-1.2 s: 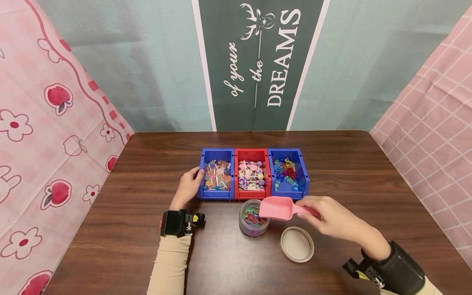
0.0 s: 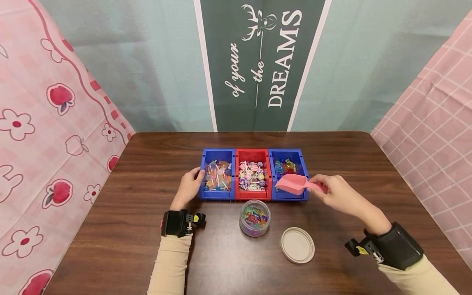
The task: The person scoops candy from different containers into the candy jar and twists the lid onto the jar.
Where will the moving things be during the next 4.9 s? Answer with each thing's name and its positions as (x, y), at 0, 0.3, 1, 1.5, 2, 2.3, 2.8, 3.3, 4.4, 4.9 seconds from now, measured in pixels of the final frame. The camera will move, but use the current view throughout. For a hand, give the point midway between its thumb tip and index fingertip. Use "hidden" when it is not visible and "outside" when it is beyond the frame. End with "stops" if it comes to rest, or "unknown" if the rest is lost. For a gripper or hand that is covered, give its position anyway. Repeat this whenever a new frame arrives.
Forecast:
pink plastic scoop: (296, 184) (297, 183) (291, 183) (288, 184) (285, 185) (285, 184) (285, 179) (286, 177) (288, 178) (291, 182)
right hand: (314, 190) (313, 187) (306, 182) (302, 183) (301, 186) (300, 188) (296, 187) (296, 188) (301, 189) (304, 191)

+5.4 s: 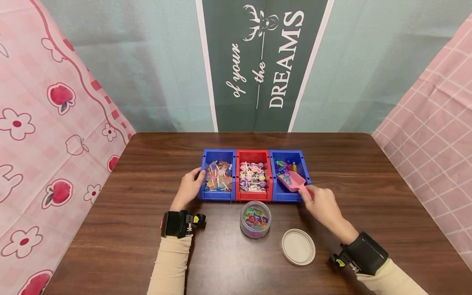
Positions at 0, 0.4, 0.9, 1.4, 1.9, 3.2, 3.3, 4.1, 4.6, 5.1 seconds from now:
pink plastic scoop: (296, 182) (296, 181) (296, 181) (300, 182) (295, 195) (288, 216) (288, 215) stops
scoopful of colorful translucent candies: (285, 177) (285, 175) (284, 175) (287, 174) (278, 187) (271, 217) (272, 216) (260, 218) hidden hidden
right hand: (308, 192) (309, 192) (310, 192) (317, 194) (314, 206) (306, 224) (307, 224) (302, 217) (303, 218) (306, 219)

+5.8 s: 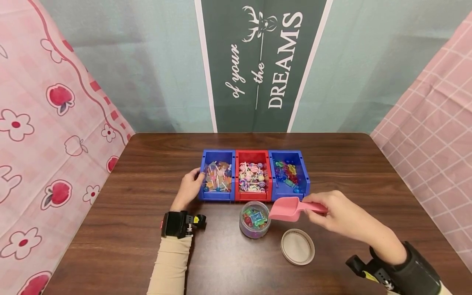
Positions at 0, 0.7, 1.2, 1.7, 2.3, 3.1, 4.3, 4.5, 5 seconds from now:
pink plastic scoop: (293, 208) (299, 189) (296, 184) (294, 185) (295, 184) (292, 181) stops
right hand: (311, 213) (317, 189) (314, 182) (309, 181) (301, 171) (301, 173) (300, 170) (301, 172) (304, 181)

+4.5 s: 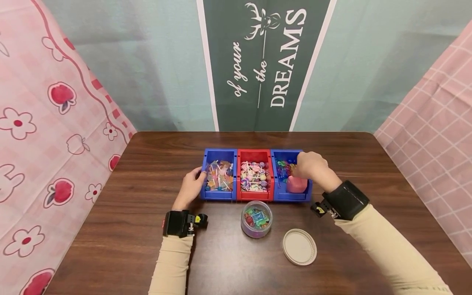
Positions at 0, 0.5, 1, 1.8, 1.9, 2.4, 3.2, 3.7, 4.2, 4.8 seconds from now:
right hand: (304, 172) (306, 182) (311, 190) (308, 194) (307, 194) (304, 194) (309, 197) (312, 196) (312, 196) (314, 192)

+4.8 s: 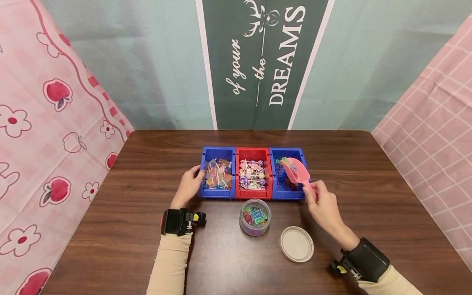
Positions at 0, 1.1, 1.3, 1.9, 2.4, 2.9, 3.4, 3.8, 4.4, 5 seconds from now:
pink plastic scoop: (299, 175) (300, 177) (297, 179) (287, 203) (285, 209) (283, 208) (283, 205) (283, 207) (285, 208) (294, 199)
scoopful of colorful translucent candies: (291, 168) (292, 172) (288, 174) (280, 203) (278, 211) (276, 212) hidden hidden hidden hidden
right hand: (313, 191) (318, 192) (317, 193) (308, 209) (306, 213) (302, 213) (301, 211) (301, 212) (304, 213) (313, 205)

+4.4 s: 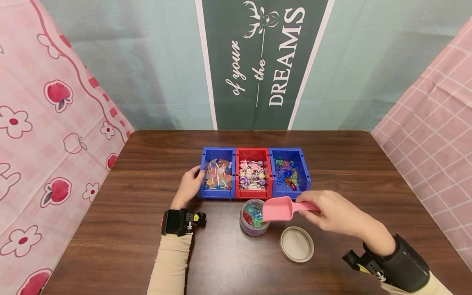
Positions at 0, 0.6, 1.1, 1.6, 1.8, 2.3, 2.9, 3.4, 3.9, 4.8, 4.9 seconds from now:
pink plastic scoop: (285, 208) (294, 199) (299, 193) (298, 184) (298, 181) (296, 182) (296, 182) (295, 183) (291, 181) (292, 178) (291, 177)
right hand: (303, 214) (313, 206) (316, 196) (314, 185) (314, 182) (314, 182) (306, 176) (304, 177) (303, 183) (306, 190) (304, 190)

